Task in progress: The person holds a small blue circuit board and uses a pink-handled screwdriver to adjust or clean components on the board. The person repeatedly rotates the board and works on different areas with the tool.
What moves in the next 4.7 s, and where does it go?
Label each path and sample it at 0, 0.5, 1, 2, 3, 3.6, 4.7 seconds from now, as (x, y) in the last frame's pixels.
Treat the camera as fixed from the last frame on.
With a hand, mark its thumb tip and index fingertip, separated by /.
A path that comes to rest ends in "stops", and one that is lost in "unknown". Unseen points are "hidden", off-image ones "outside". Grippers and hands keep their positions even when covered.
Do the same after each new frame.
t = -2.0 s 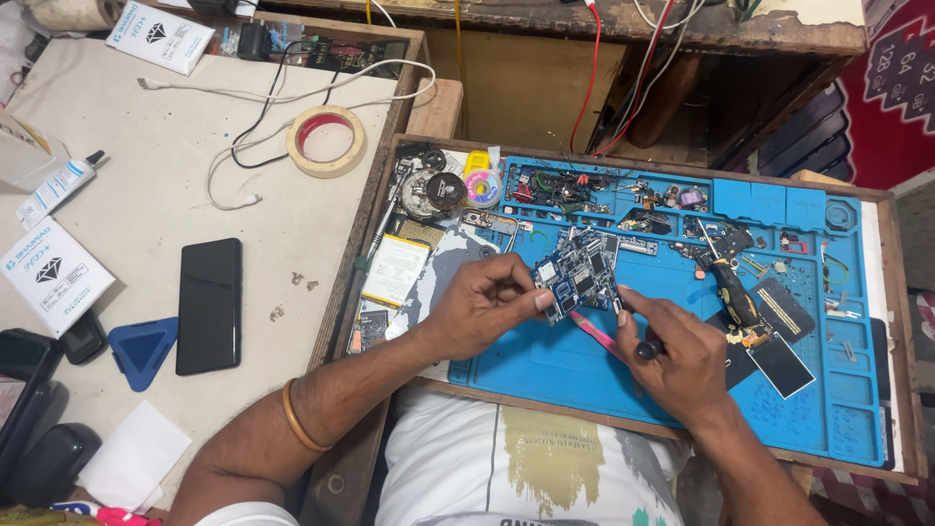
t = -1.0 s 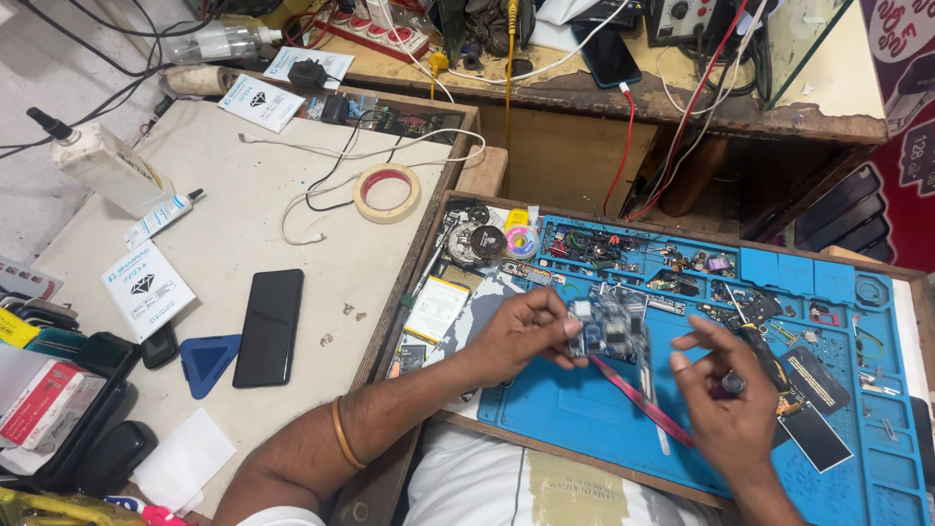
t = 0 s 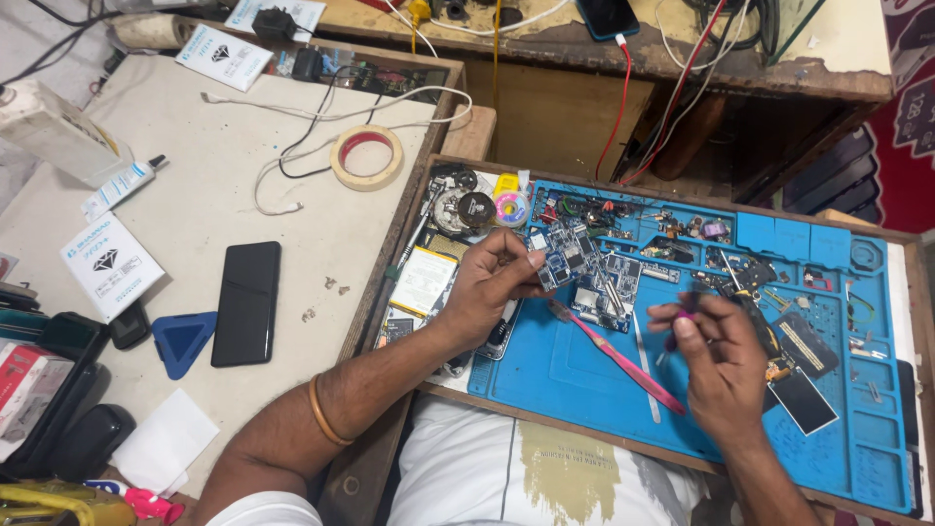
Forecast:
small blue circuit board: (561, 254) (559, 260) (586, 286) (581, 279) (582, 283) (570, 271) (576, 280)
pink and black handled screwdriver: (681, 321) (674, 317) (726, 358) (650, 369) (617, 365) (630, 360) (676, 346)
left hand: (535, 255)/(529, 265) (533, 256)/(524, 264) (548, 281)/(547, 261) (548, 280)/(538, 261) (556, 302)/(552, 259) (549, 286)/(557, 242) (550, 292)/(563, 247)
right hand: (682, 323)/(681, 299) (664, 321)/(672, 298) (726, 355)/(760, 355) (645, 364)/(640, 337) (610, 365)/(609, 338) (622, 367)/(622, 336) (673, 345)/(662, 321)

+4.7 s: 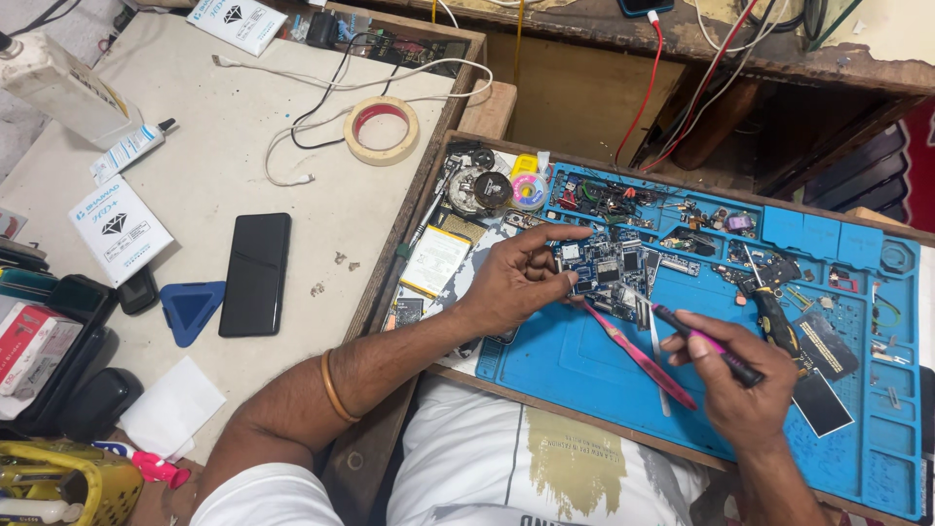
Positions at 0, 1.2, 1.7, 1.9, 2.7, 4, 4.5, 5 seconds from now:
pink and black handled screwdriver: (698, 339) (701, 340) (685, 355) (682, 355) (651, 351) (641, 353) (661, 355) (668, 351)
left hand: (571, 278)/(587, 231) (580, 296)/(600, 251) (579, 280)/(592, 230) (578, 287)/(592, 234) (579, 283)/(590, 231) (572, 274)/(582, 223) (576, 269)/(585, 222) (575, 267)/(577, 222)
right hand: (696, 338)/(685, 313) (694, 338)/(688, 316) (674, 353)/(675, 326) (671, 354)/(671, 329) (647, 357)/(648, 333) (639, 355)/(640, 334) (652, 356)/(657, 330) (658, 352)/(665, 325)

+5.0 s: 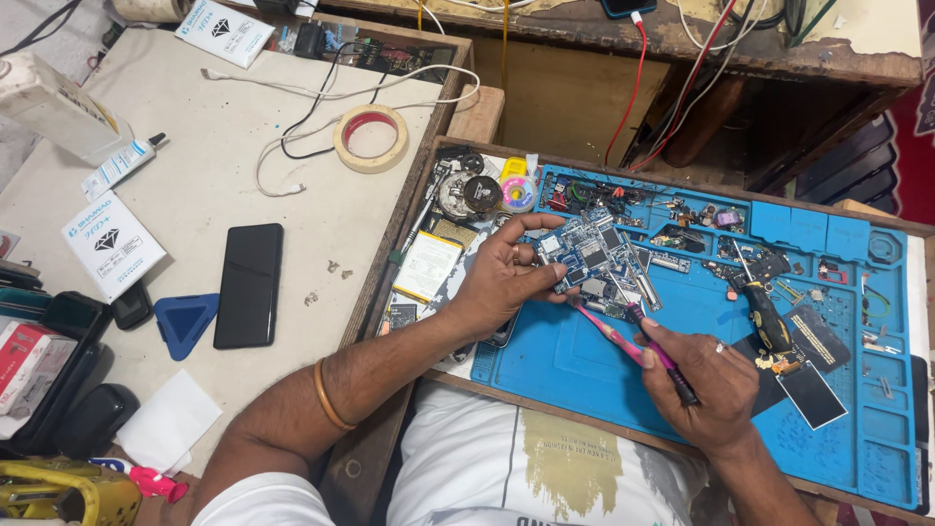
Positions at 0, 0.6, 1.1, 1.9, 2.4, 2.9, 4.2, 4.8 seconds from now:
small blue circuit board: (584, 248) (592, 267) (595, 273) (603, 285) (612, 291) (603, 281) (589, 261) (591, 265)
pink and black handled screwdriver: (654, 348) (660, 340) (659, 343) (665, 346) (685, 340) (694, 339) (663, 349) (679, 345)
left hand: (560, 268)/(562, 222) (565, 283)/(577, 236) (568, 289)/(586, 246) (569, 297)/(593, 261) (571, 302)/(601, 271) (568, 296)/(594, 262) (564, 278)/(572, 227) (566, 282)/(575, 231)
right hand: (645, 349)/(650, 322) (656, 344)/(657, 319) (653, 348)/(655, 321) (664, 346)/(657, 324) (683, 340)/(673, 320) (697, 337)/(684, 322) (654, 348)/(655, 328) (670, 340)/(668, 320)

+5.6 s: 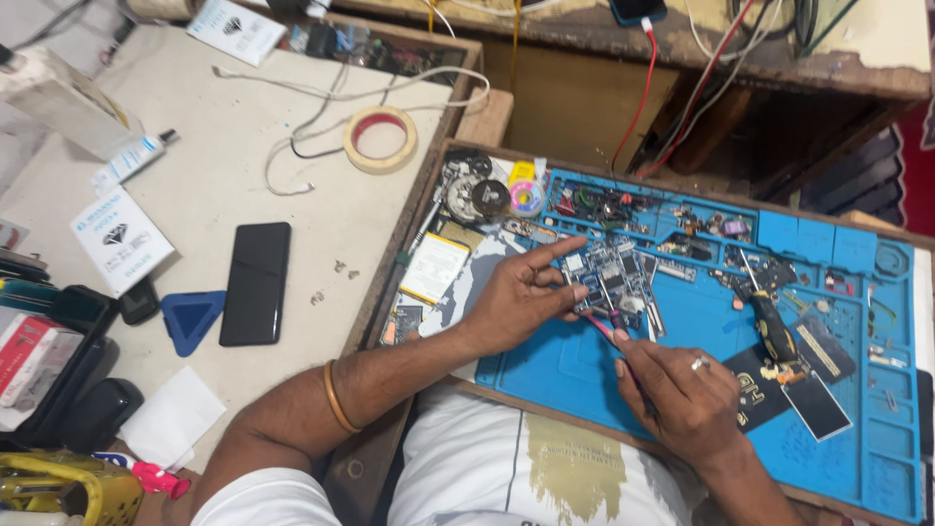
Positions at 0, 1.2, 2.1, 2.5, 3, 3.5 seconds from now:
pink and black handled screwdriver: (625, 342) (625, 335) (679, 348) (686, 348) stops
left hand: (580, 295)/(586, 239) (576, 294)/(582, 236) (567, 279)/(577, 234) (565, 277)/(574, 234) (568, 278)/(578, 234) (577, 291)/(589, 243)
right hand: (619, 361)/(622, 337) (623, 357)/(627, 332) (671, 352)/(667, 327) (680, 350)/(677, 325) (680, 350)/(676, 323) (688, 348)/(682, 323)

